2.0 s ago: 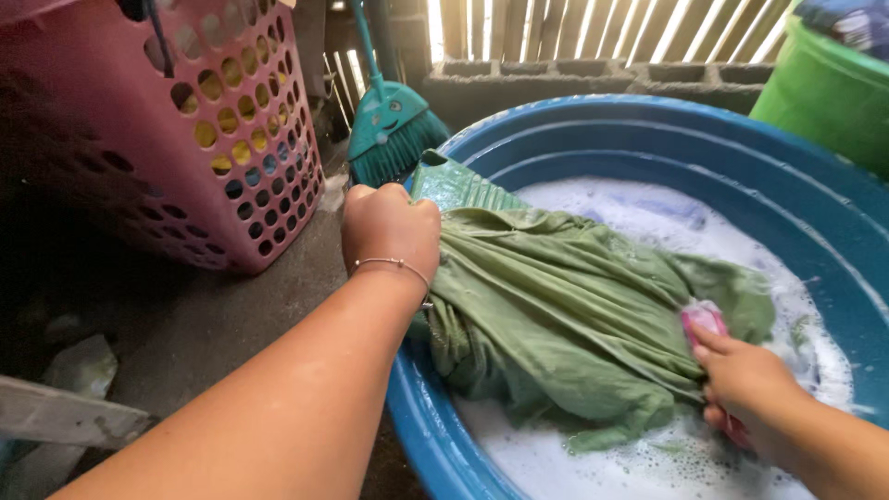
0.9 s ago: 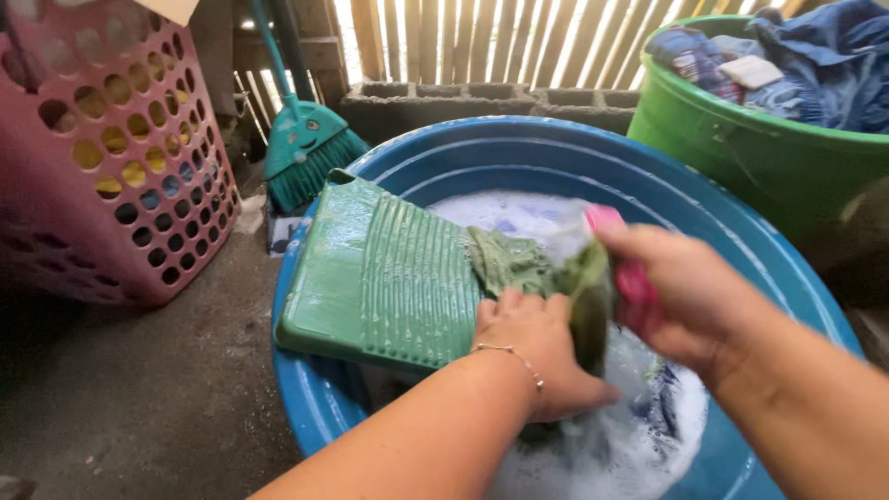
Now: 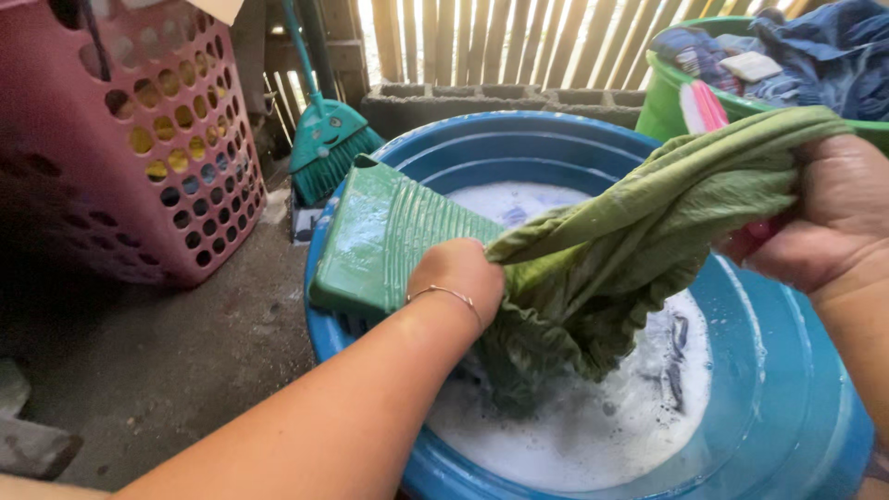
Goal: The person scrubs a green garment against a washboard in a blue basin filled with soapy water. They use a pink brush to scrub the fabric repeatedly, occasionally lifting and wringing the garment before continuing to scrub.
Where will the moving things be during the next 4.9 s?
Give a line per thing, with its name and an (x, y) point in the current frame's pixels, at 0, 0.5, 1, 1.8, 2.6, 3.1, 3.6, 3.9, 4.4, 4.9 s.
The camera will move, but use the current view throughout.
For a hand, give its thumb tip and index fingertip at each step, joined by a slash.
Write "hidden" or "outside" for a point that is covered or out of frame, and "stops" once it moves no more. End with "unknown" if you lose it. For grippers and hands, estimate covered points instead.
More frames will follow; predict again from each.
green garment: (611, 257) (610, 274) (660, 254) (534, 301) (628, 299) (600, 261) (565, 308) (587, 250) (564, 300) (680, 240)
pink scrub brush: (711, 118) (730, 127) (747, 136) (602, 323) (734, 154) (809, 196) (636, 183) (805, 179) (629, 310) (697, 150)
left hand: (492, 261)/(487, 265) (569, 127)/(626, 148) (569, 254)/(584, 272) (540, 240)/(565, 268) (591, 324)/(589, 334) (527, 186)/(580, 211) (580, 212)/(609, 260) (439, 152)/(441, 177) (521, 304)/(517, 260) (623, 300)/(604, 314)
right hand: (743, 130)/(704, 139) (622, 243)/(587, 237) (846, 104)/(833, 116) (588, 321)/(576, 321) (758, 145)/(718, 166) (757, 196)/(737, 209) (626, 219)/(599, 233) (778, 166)/(761, 179) (591, 348)/(590, 336) (789, 185)/(765, 182)

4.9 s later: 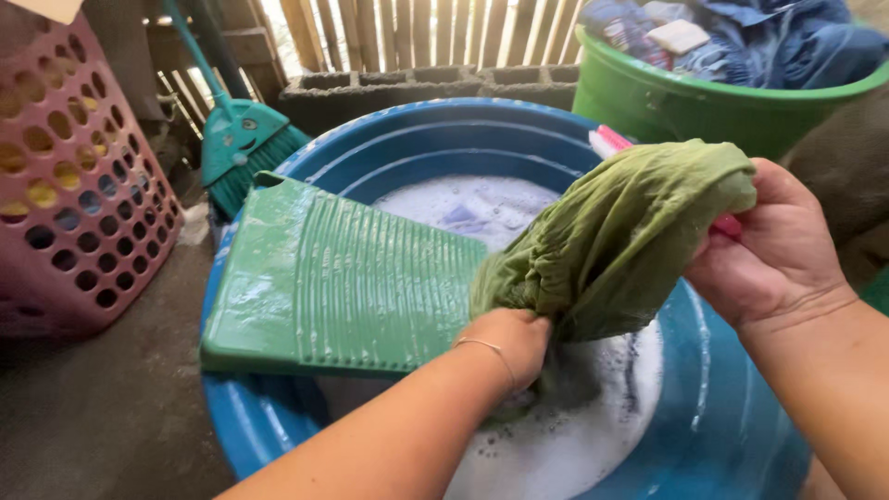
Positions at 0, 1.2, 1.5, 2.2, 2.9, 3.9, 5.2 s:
green garment: (611, 243) (415, 266) (386, 265) (422, 271) (400, 276) (396, 277) (387, 280)
pink scrub brush: (618, 144) (512, 243) (467, 282) (551, 283) (463, 274) (515, 310) (455, 271)
left hand: (559, 311)/(544, 322) (353, 205)/(313, 220) (259, 174)/(239, 189) (323, 259)/(280, 258) (282, 247)/(256, 244) (275, 240)/(252, 245) (302, 250)/(262, 255)
right hand: (717, 180)/(693, 177) (488, 278)/(509, 217) (465, 322)/(467, 274) (547, 296)/(552, 288) (449, 300)/(451, 287) (490, 319)/(486, 302) (444, 313)/(437, 294)

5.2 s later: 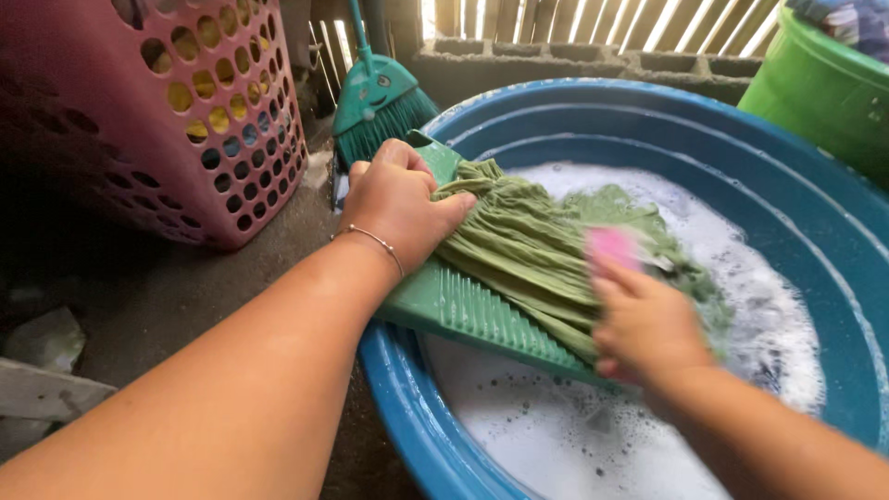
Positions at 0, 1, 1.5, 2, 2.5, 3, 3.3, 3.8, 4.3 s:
green garment: (549, 257) (576, 262) (559, 266) (535, 262) (586, 283) (622, 304) (619, 314) (568, 270) (541, 271)
pink scrub brush: (613, 261) (691, 320) (658, 272) (571, 225) (729, 287) (725, 346) (750, 404) (736, 350) (650, 281)
left hand: (470, 210)/(428, 209) (450, 208)/(439, 193) (446, 211)/(436, 198) (445, 209)/(438, 201) (492, 174)/(474, 176) (546, 241)/(518, 228) (592, 192)/(564, 190) (478, 100)/(456, 87) (440, 166)/(406, 170)
right hand: (593, 302)/(582, 282) (670, 320)/(661, 301) (640, 291)/(627, 269) (574, 254)/(560, 235) (706, 309)/(702, 280) (714, 378)/(697, 345) (728, 358)/(721, 374) (730, 350)/(737, 295) (632, 302)/(617, 272)

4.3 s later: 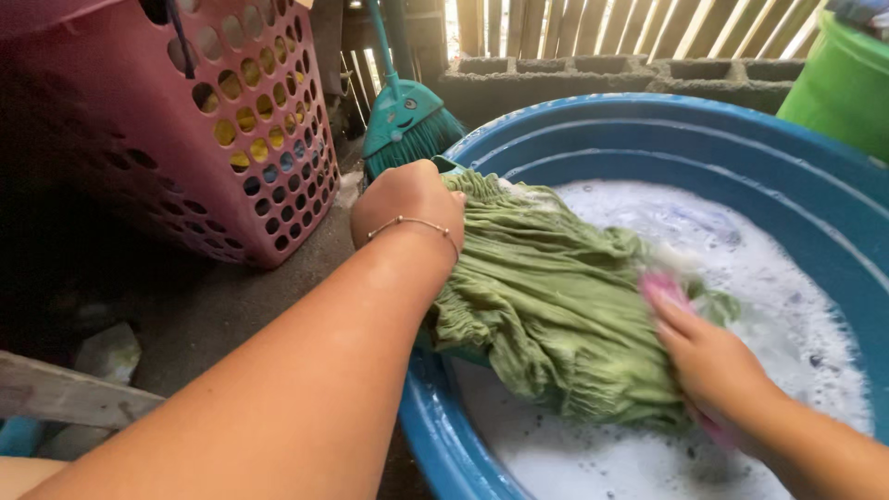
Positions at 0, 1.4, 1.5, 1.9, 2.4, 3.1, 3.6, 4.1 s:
green garment: (556, 299) (572, 307) (550, 294) (580, 304) (562, 302) (643, 353) (690, 383) (623, 314)
pink scrub brush: (670, 308) (688, 396) (617, 257) (697, 323) (637, 266) (736, 260) (786, 338) (783, 278)
left hand: (458, 198)/(426, 202) (467, 203)/(448, 210) (472, 201)/(453, 211) (471, 209)/(447, 216) (469, 207)/(449, 215) (680, 293)/(700, 323) (679, 280)/(738, 336) (537, 193)/(511, 193)
right hand: (651, 330)/(635, 299) (667, 322)/(664, 302) (598, 281)/(596, 252) (676, 338)/(671, 311) (622, 285)/(609, 267) (693, 297)/(688, 283) (773, 325)/(741, 325) (753, 311)/(743, 279)

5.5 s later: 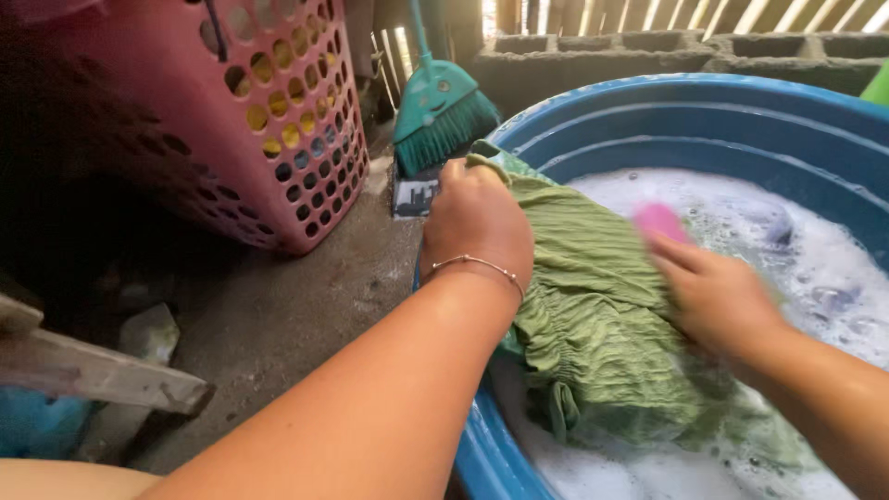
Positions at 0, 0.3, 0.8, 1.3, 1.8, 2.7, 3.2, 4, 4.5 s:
green garment: (611, 312) (639, 336) (624, 327) (615, 311) (597, 304) (626, 324) (651, 334) (866, 400) outside
pink scrub brush: (663, 236) (783, 423) (737, 327) (692, 309) (621, 223) (742, 330) (775, 348) (797, 210) outside
left hand: (480, 193)/(483, 187) (505, 211)/(494, 201) (495, 202)/(487, 206) (496, 198)/(486, 193) (508, 195)/(481, 184) (513, 216)/(509, 194) (552, 225)/(546, 205) (739, 320)/(772, 216) (812, 388)/(802, 344)
right hand: (660, 274)/(646, 254) (772, 363)/(757, 342) (723, 352)/(708, 319) (676, 347)/(666, 329) (633, 270)/(613, 241) (712, 340)/(694, 319) (757, 372)/(741, 338) outside/(789, 295) outside

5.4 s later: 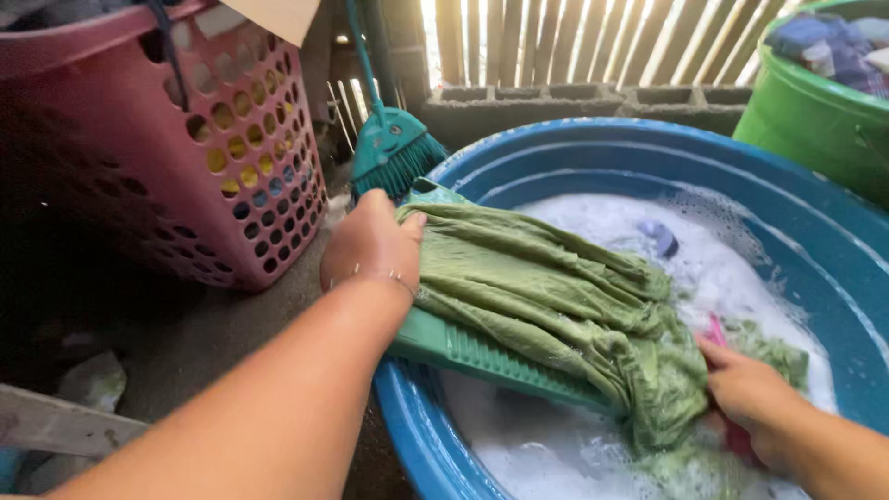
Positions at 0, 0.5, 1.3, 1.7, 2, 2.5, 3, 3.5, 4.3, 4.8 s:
green garment: (569, 306) (547, 300) (554, 306) (561, 309) (635, 336) (635, 303) (582, 283) (512, 271) (543, 290) (570, 298)
pink scrub brush: (722, 361) (640, 313) (670, 332) (630, 318) (800, 325) (842, 208) (736, 358) (551, 285) (672, 339) (674, 350)
left hand: (423, 211)/(385, 211) (414, 210)/(391, 230) (413, 216)/(398, 237) (426, 225)/(414, 234) (511, 236)/(504, 229) (551, 202)/(588, 246) (486, 196)/(468, 182) (445, 221)/(403, 208) (437, 219)/(398, 216) (478, 208)/(445, 217)
right hand: (712, 366)/(700, 339) (627, 330)/(615, 310) (650, 340)/(641, 320) (620, 345)/(608, 320) (756, 376)/(742, 364) (762, 281)/(767, 266) (715, 379)/(702, 362) (569, 320)/(570, 287) (649, 349)/(642, 333) (670, 369)/(657, 348)

